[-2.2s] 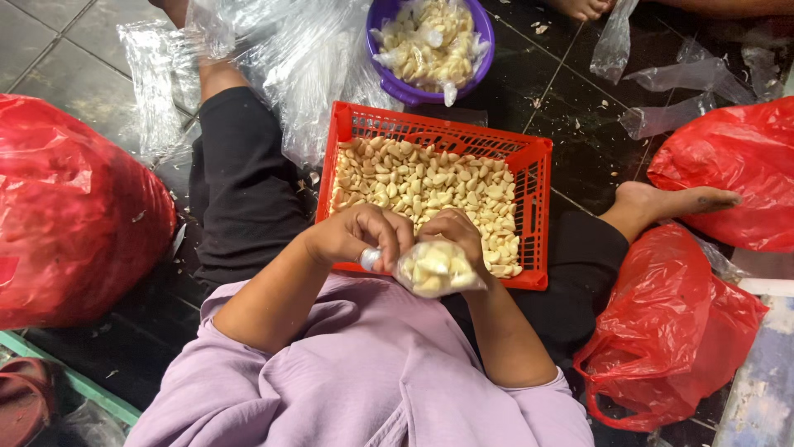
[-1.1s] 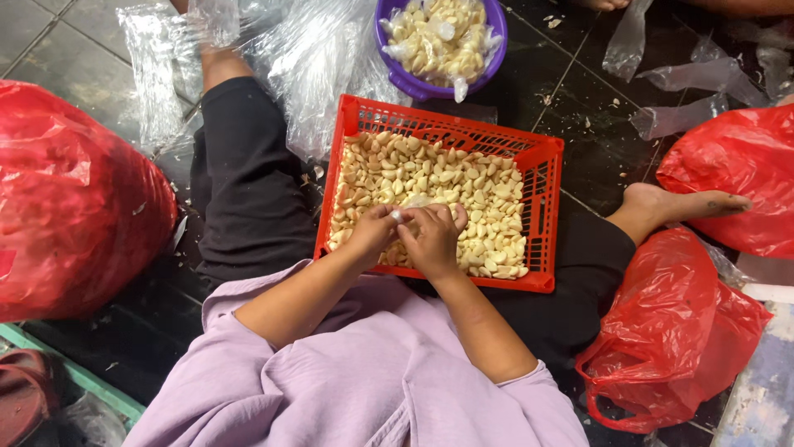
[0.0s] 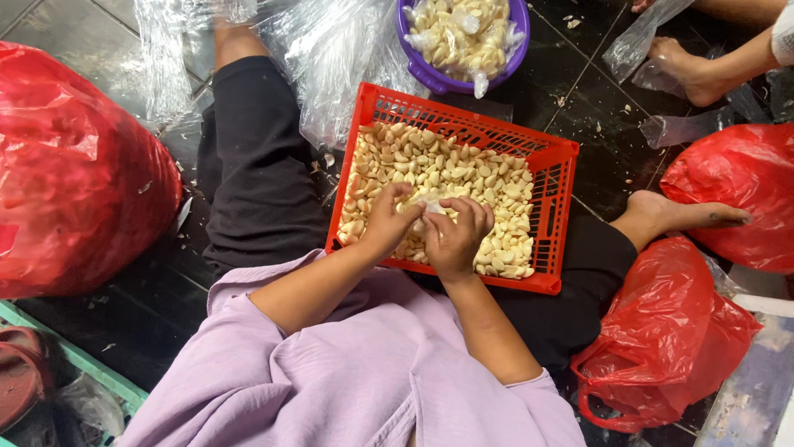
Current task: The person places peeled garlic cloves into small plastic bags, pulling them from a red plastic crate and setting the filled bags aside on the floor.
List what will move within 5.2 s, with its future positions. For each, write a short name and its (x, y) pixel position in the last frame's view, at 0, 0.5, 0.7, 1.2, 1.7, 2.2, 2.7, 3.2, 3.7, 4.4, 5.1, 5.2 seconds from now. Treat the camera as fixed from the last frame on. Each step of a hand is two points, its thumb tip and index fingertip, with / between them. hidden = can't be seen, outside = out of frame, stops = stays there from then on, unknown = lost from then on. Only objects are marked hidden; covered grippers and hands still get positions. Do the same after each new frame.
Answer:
small clear bag of garlic: (427, 209) (421, 221) (427, 179) hidden hidden hidden hidden hidden hidden hidden hidden hidden
stack of clear plastic bags: (330, 87) (330, 87) (330, 87) (330, 87) (343, 69) (339, 121) (271, 158) stops
small clear plastic bag: hidden hidden hidden hidden hidden hidden hidden hidden (417, 188) (411, 166) (397, 186) (397, 185)
left hand: (424, 213)/(413, 197) (438, 211)/(441, 209) (428, 186)/(430, 166) (422, 203)/(422, 178) (389, 209)/(386, 194) (393, 230)/(392, 220) (433, 334)/(445, 313) (298, 185)/(277, 172) (370, 173)/(370, 169) (454, 219)/(448, 193) (443, 220)/(430, 217) (448, 221)/(432, 218)
right hand: (422, 219)/(429, 226) (442, 187)/(450, 195) (445, 147)/(452, 157) (362, 31)/outside (312, 104)/(310, 71) (306, 132)/(302, 97) (369, 236)/(370, 176) (469, 201)/(468, 192) (482, 229)/(455, 192) (470, 208)/(475, 193) (455, 217)/(463, 205) (434, 239)/(444, 215)

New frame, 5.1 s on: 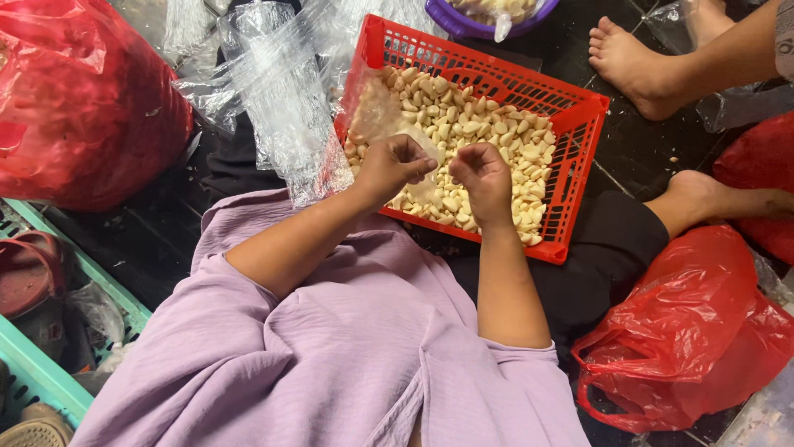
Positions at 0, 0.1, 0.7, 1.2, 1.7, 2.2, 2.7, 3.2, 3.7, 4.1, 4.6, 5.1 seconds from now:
small clear plastic bag: (391, 127) (391, 126) (412, 97) (411, 124) (405, 113) (435, 115) (407, 114) (409, 116) (404, 108) (409, 107) (429, 116) (432, 113)
left hand: (436, 168)/(424, 165) (441, 170)/(426, 165) (440, 163)/(445, 160) (434, 159)/(436, 158) (425, 154)/(426, 157) (425, 139)/(426, 139) (407, 128)/(406, 129) (413, 130)/(410, 131) (415, 128)/(416, 129) (412, 124)/(413, 124) (406, 129)/(410, 124) (417, 127)/(419, 121)
right hand: (451, 167)/(462, 156) (426, 188)/(441, 164) (449, 164)/(447, 158) (444, 176)/(455, 181) (446, 166)/(443, 163) (431, 164)/(424, 159) (485, 140)/(523, 126) (439, 187)/(445, 164) (431, 144)/(419, 124) (423, 133)/(440, 105) (449, 127)/(458, 119) (401, 206)/(411, 180)

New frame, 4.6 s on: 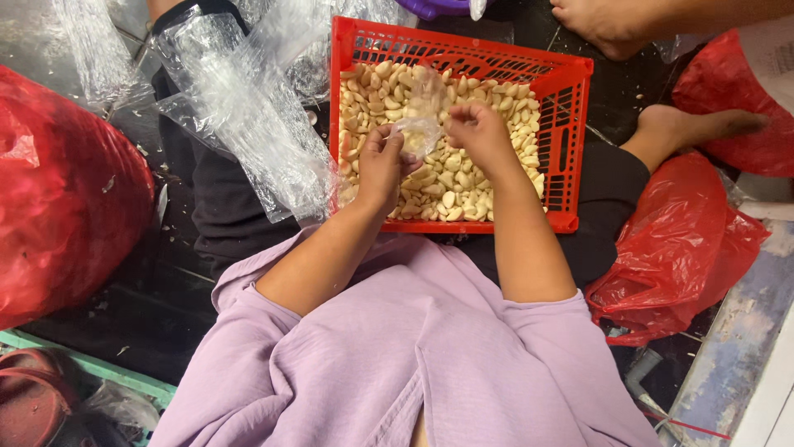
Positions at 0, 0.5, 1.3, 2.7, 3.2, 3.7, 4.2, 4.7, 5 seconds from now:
handful of peeled garlic cloves: hidden hidden (424, 135) (460, 128) (416, 132) hidden hidden hidden hidden
left hand: (400, 138)/(400, 130) (414, 135)/(411, 126) (411, 136)/(410, 124) (407, 129)/(407, 121) (404, 127)/(406, 118) (416, 134)/(407, 137) (401, 128)/(394, 129) (407, 136)/(398, 134) (407, 138)/(398, 132)
right hand: (446, 127)/(451, 115) (409, 215)/(410, 183) (437, 141)/(434, 116) (448, 150)/(449, 133) (424, 137)/(429, 102) (430, 145)/(434, 120) (399, 207)/(417, 175) (418, 220)/(413, 203) (442, 153)/(443, 144)

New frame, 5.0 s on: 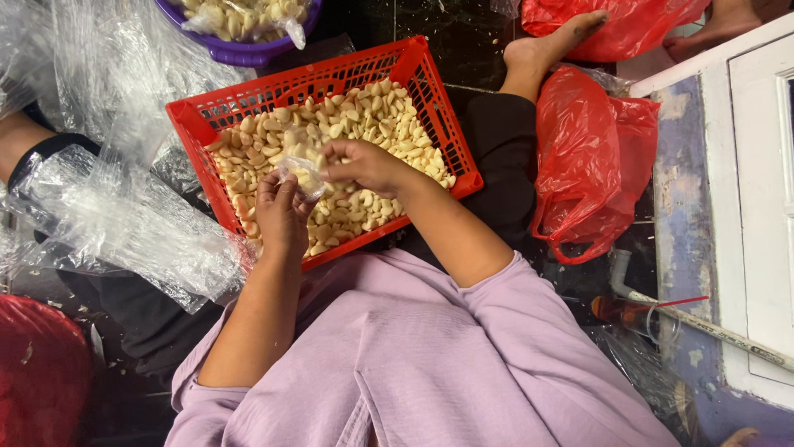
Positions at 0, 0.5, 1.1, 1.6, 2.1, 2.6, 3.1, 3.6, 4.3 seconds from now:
small clear plastic bag: (301, 168) (292, 164) (297, 165) (298, 169) (302, 168) (300, 167) (301, 171) (303, 173) (339, 182)
handful of peeled garlic cloves: (328, 164) (299, 168) (304, 163) (301, 166) hidden hidden hidden hidden hidden
left hand: (291, 179)/(283, 177) (294, 180)/(284, 175) (294, 182)/(287, 172) (296, 184)/(289, 179) (290, 180)/(285, 175) (290, 178)/(285, 173) (293, 178)/(290, 172) (291, 183)/(285, 183) (342, 199)/(340, 186)
right hand: (319, 180)/(318, 171) (316, 183)/(289, 168) (301, 181)/(295, 168) (302, 188)/(298, 156) (322, 238)/(329, 206) (352, 233)/(343, 227) (314, 163)/(294, 153) (320, 219)/(292, 154) (401, 168)/(401, 134)

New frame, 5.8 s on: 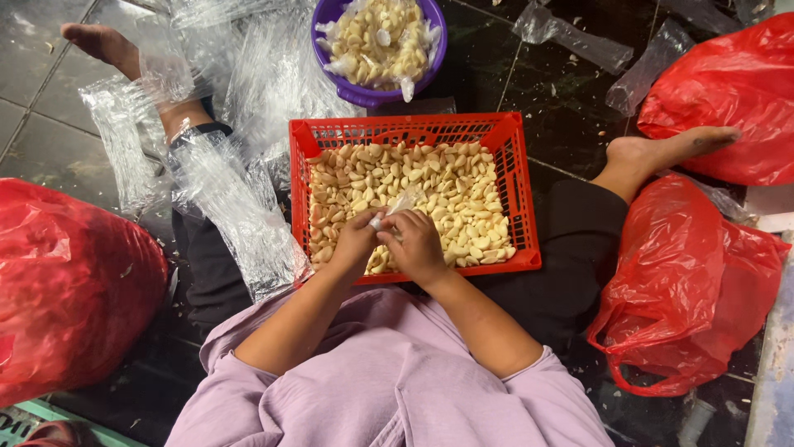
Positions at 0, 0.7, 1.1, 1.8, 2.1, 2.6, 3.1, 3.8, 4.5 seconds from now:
small clear plastic bag: (397, 209) (390, 229) (387, 220) (361, 136) hidden hidden hidden hidden hidden
small clear plastic bag: hidden hidden hidden hidden hidden (311, 194) (417, 183) (394, 186) (377, 181)
left hand: (383, 216)/(391, 215) (393, 232)/(396, 236) (392, 224)/(384, 215) (381, 214)/(343, 178) (399, 236)/(384, 195) (318, 194)/(340, 178) (338, 192)/(345, 188) (383, 214)/(382, 209) (364, 204)/(368, 207)
right hand: (374, 240)/(381, 231) (403, 225)/(402, 222) (386, 223)/(393, 227) (381, 100)/(390, 101) (269, 161)/(266, 145) (359, 178)/(352, 169) (500, 198)/(489, 193) (402, 211)/(413, 209) (386, 224)/(391, 212)

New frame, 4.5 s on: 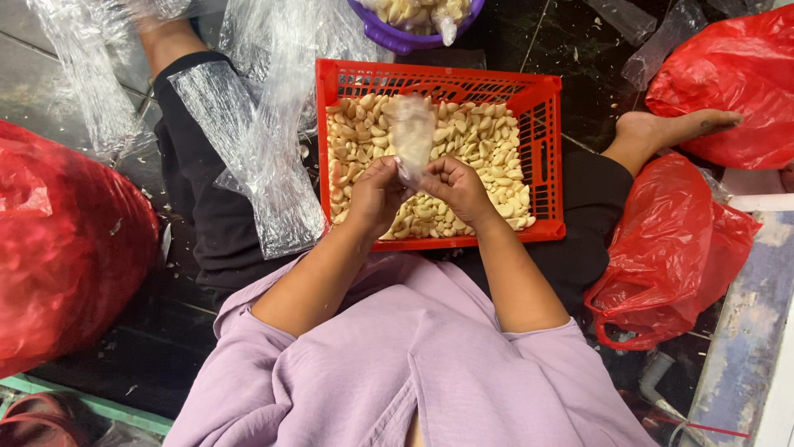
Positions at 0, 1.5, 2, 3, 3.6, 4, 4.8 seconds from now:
small clear plastic bag: (412, 139) (386, 154) (377, 158) (380, 150) (378, 153) (382, 151) (400, 150)
left hand: (396, 163)/(400, 166) (390, 164)/(390, 159) (379, 170)/(377, 165) (403, 168)/(398, 166) (391, 167)/(391, 162) (392, 163)/(389, 162) (395, 167)/(393, 168)
right hand: (420, 187)/(424, 174) (438, 136)/(482, 105) (408, 155)/(424, 118) (403, 166)/(397, 153) (418, 182)/(401, 155) (405, 182)/(403, 161) (426, 179)/(417, 156)

